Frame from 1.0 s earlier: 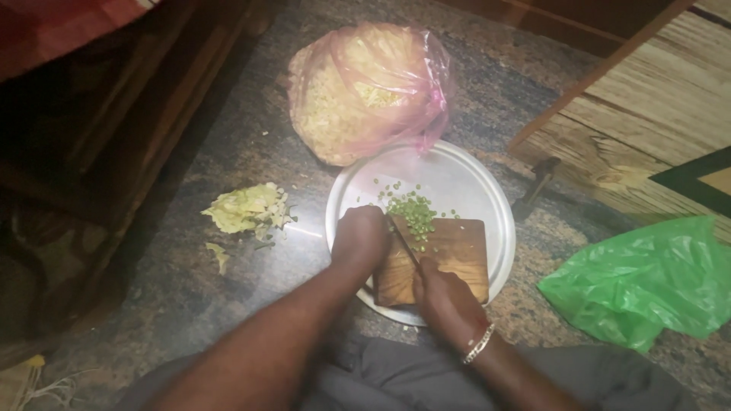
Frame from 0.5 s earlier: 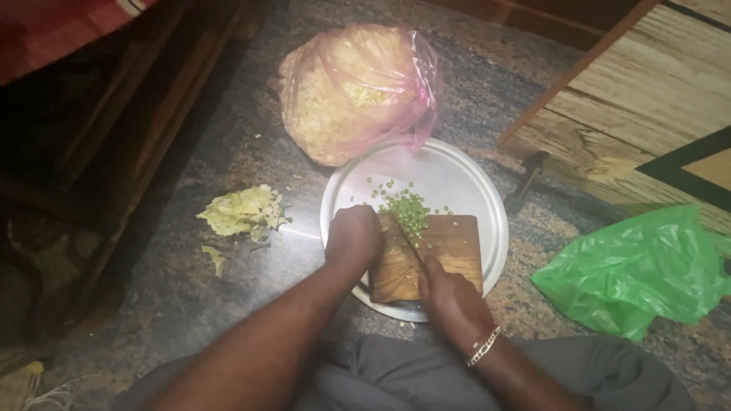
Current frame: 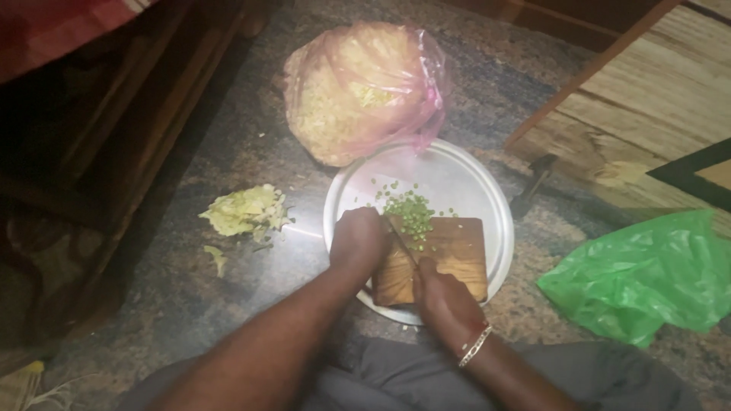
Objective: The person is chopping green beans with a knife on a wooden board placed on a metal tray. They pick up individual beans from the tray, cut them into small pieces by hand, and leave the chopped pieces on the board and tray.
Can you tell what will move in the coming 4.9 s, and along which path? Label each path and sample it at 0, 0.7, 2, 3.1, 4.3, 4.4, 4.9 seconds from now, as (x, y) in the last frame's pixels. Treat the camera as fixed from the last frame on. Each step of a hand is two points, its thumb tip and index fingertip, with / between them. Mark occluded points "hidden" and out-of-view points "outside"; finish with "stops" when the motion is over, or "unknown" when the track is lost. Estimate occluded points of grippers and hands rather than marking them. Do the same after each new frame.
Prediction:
black kitchen knife: (405, 249) (407, 251) (415, 243) (442, 250) (486, 211) (491, 209) (504, 200)
left hand: (381, 233)/(379, 232) (378, 231)/(377, 233) (263, 207)/(256, 199) (381, 244)/(421, 231) (397, 207)/(398, 208) (395, 196)/(408, 194) (434, 254)/(434, 247)
right hand: (417, 279)/(425, 277) (420, 287)/(428, 270) (435, 277)/(446, 263) (459, 284)/(476, 277) (487, 268)/(483, 242) (490, 268)/(489, 239) (496, 253)/(493, 239)

